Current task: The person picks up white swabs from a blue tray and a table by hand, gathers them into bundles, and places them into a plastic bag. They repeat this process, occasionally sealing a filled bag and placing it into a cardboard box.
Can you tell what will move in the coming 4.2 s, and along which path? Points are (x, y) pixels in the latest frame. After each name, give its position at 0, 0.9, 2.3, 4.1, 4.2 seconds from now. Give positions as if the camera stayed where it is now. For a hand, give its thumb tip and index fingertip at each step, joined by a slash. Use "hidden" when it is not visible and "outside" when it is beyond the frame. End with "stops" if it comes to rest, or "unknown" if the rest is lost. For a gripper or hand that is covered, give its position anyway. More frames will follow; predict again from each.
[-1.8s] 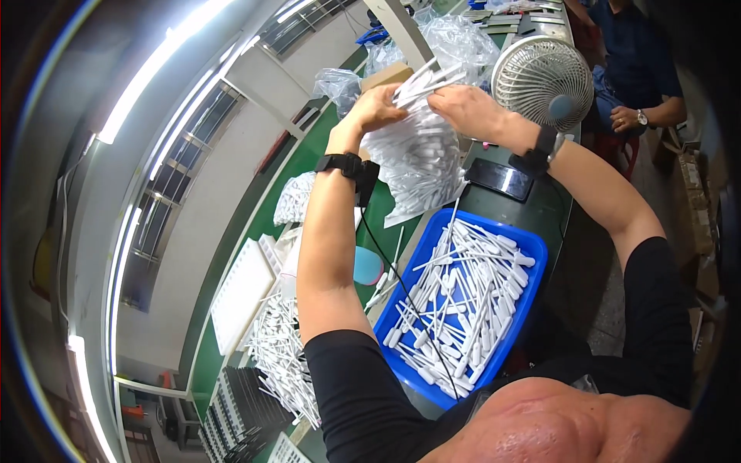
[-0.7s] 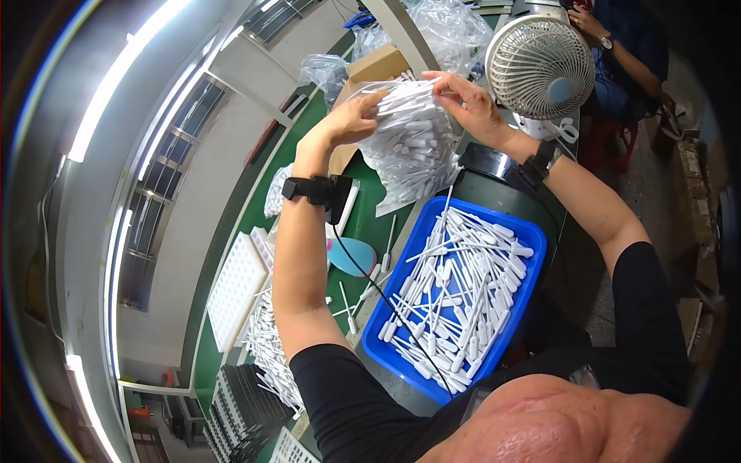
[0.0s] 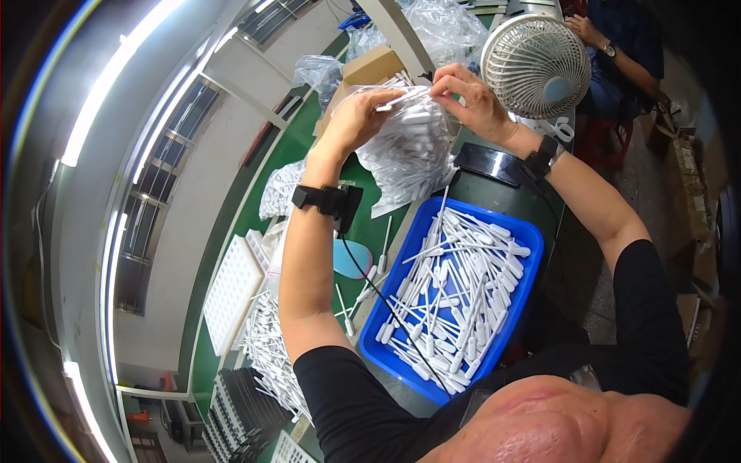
left hand: (393, 119)/(404, 93) (384, 107)/(388, 98) (363, 134)/(359, 127) (349, 128)/(340, 134) (347, 128)/(337, 133)
right hand: (437, 100)/(436, 92) (430, 92)/(427, 85) (409, 90)/(415, 79) (422, 74)/(417, 73) (419, 73)/(414, 70)

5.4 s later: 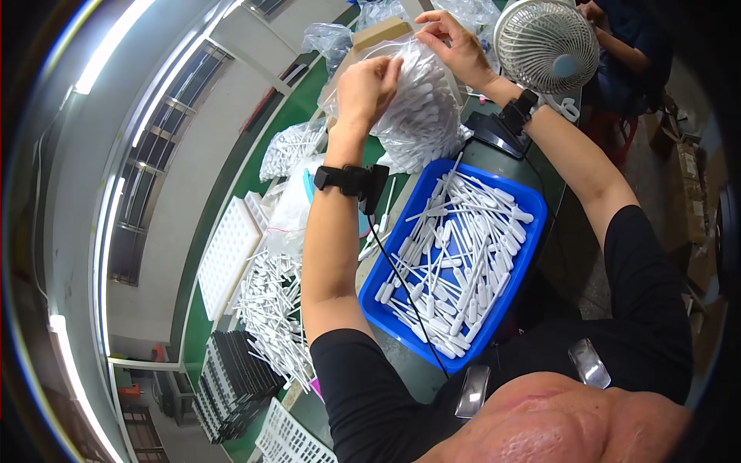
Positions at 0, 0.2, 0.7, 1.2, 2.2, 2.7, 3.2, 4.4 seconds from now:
large clear zip bag of white swabs: (413, 109) (416, 108) (420, 105) (418, 109) (419, 106) (423, 110) (432, 115) (427, 119)
left hand: (405, 68)/(396, 70) (412, 70)/(402, 66) (404, 57)/(391, 56) (416, 51)/(405, 45) (415, 51)/(414, 50) (428, 57)/(419, 55) (432, 61)/(428, 57) (421, 87)/(415, 87)
right hand: (417, 37)/(416, 24) (420, 38)/(418, 19) (430, 47)/(427, 31) (433, 49)/(425, 46) (437, 50)/(429, 48) (441, 55)/(433, 54) (441, 59)/(443, 53) (447, 64)/(444, 64)

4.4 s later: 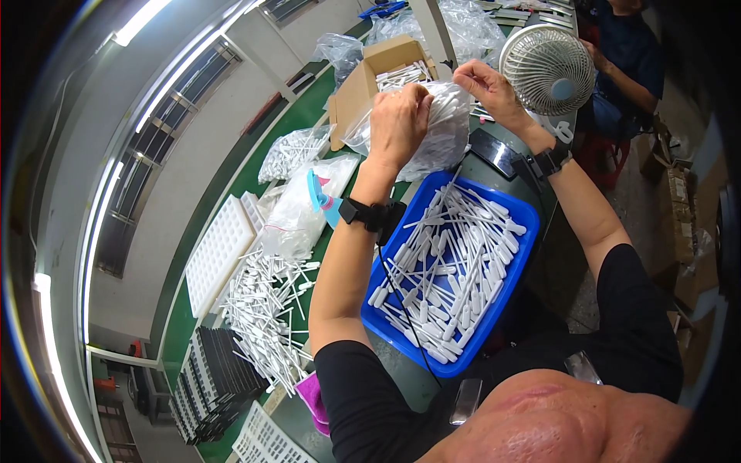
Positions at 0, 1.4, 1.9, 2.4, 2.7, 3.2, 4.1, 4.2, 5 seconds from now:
large clear zip bag of white swabs: (434, 130) (442, 133) (443, 135) (447, 139) (449, 139) (432, 136) (435, 134) (434, 133) (436, 139)
left hand: (432, 100)/(426, 99) (427, 104)/(425, 103) (430, 105)/(426, 103) (448, 106)/(442, 98) (444, 106)/(438, 101) (422, 125)/(406, 118) (416, 122)/(404, 123) (413, 122)/(401, 123) (417, 121)/(408, 115)
right hand: (458, 81)/(455, 81) (453, 93)/(450, 91) (453, 93)/(457, 88) (456, 95)/(459, 84) (457, 96)/(459, 93) (461, 97)/(464, 91) (462, 96)/(462, 93) (456, 97)/(457, 91) (436, 106)/(436, 102)

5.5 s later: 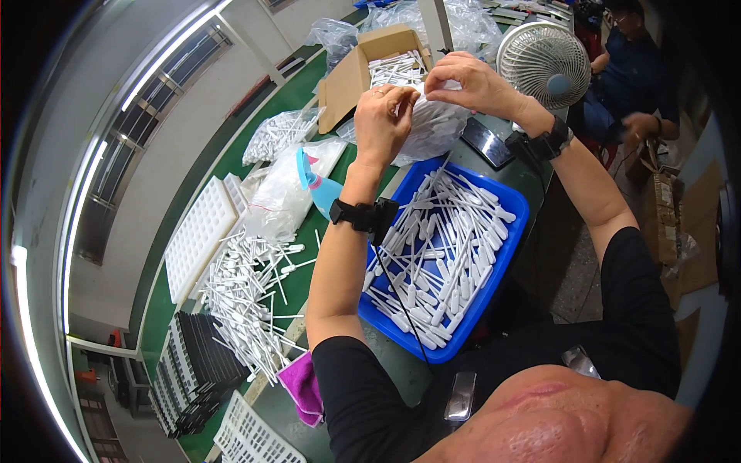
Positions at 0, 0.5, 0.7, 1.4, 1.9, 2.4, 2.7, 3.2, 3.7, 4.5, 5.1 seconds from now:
large clear zip bag of white swabs: (431, 123) (431, 130) (428, 130) (411, 129) (415, 130) (415, 131) (416, 132) (427, 133) (443, 124) (435, 126) (458, 127)
left hand: (417, 101)/(414, 98) (424, 106)/(420, 102) (417, 106)/(412, 102) (359, 130)/(353, 128) (345, 135)/(340, 137) (340, 138)/(339, 133) (345, 137)/(341, 133) (380, 123)/(375, 119) (369, 122)/(364, 123) (360, 127)/(356, 128) (426, 106)/(417, 94)
right hand: (433, 96)/(435, 91) (435, 99)/(438, 93) (434, 98)/(437, 92) (437, 92)/(441, 87) (439, 92)/(444, 86) (442, 92)/(446, 87) (443, 93)/(448, 88) (407, 107)/(409, 101) (455, 94)/(460, 91) (478, 89)/(470, 84) (463, 85)/(460, 82)

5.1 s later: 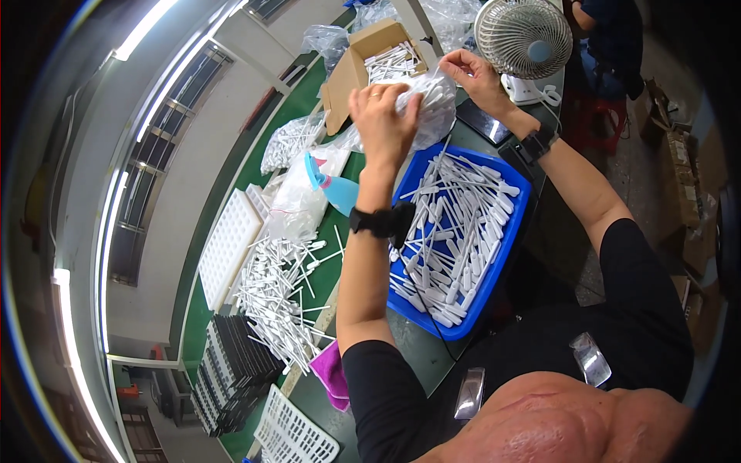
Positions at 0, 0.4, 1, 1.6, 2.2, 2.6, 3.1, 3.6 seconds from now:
large clear zip bag of white swabs: (424, 112) (433, 113) (399, 125) (389, 130) (369, 116) (345, 113) (335, 117) (335, 117)
left hand: (408, 96)/(397, 86) (437, 81)/(430, 74) (375, 116)/(375, 113) (354, 100)/(342, 107) (283, 172)/(283, 190) (291, 255)/(294, 269) (348, 280)/(345, 293) (357, 301)/(362, 312)
right hand: (441, 69)/(439, 66) (445, 69)/(441, 64) (444, 63)/(438, 60) (395, 74)/(394, 62) (360, 47)/(363, 43) (342, 44)/(344, 40) (329, 81)/(327, 74) (328, 135)/(320, 132)

